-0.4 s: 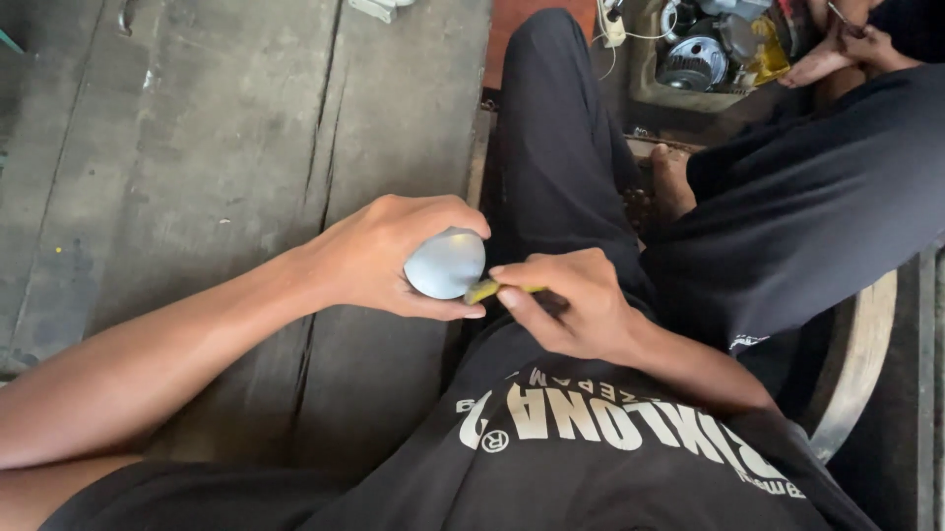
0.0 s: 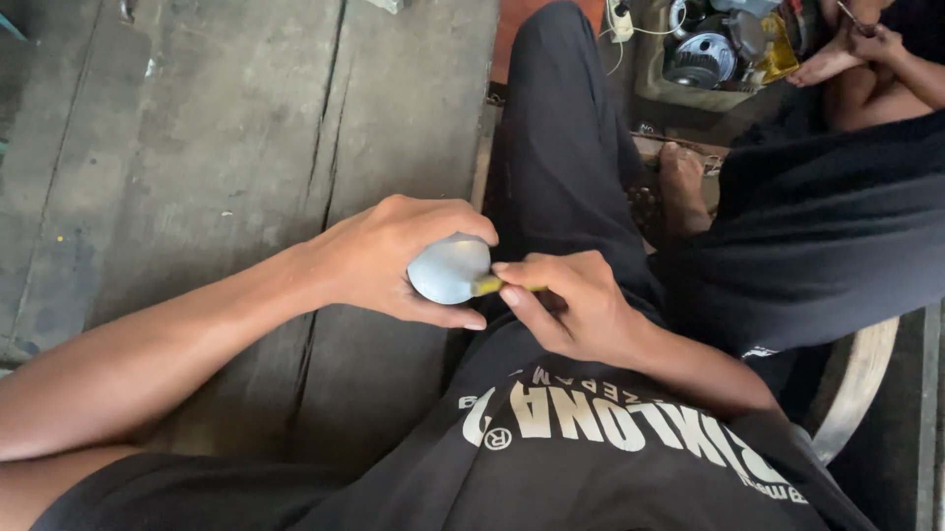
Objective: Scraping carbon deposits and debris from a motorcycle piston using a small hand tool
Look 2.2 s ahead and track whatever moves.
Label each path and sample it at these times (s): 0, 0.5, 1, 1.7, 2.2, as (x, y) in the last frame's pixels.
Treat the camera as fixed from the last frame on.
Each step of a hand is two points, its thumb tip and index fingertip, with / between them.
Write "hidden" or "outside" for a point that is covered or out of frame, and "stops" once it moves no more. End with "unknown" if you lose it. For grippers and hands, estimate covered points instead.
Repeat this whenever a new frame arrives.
small yellow scraper tool: (505, 283) (510, 281) (501, 274) (504, 262) (506, 277)
right hand: (511, 281)/(492, 264) (513, 277)/(498, 262) (503, 278)/(486, 261) (509, 265)/(493, 245) (510, 272)/(491, 256)

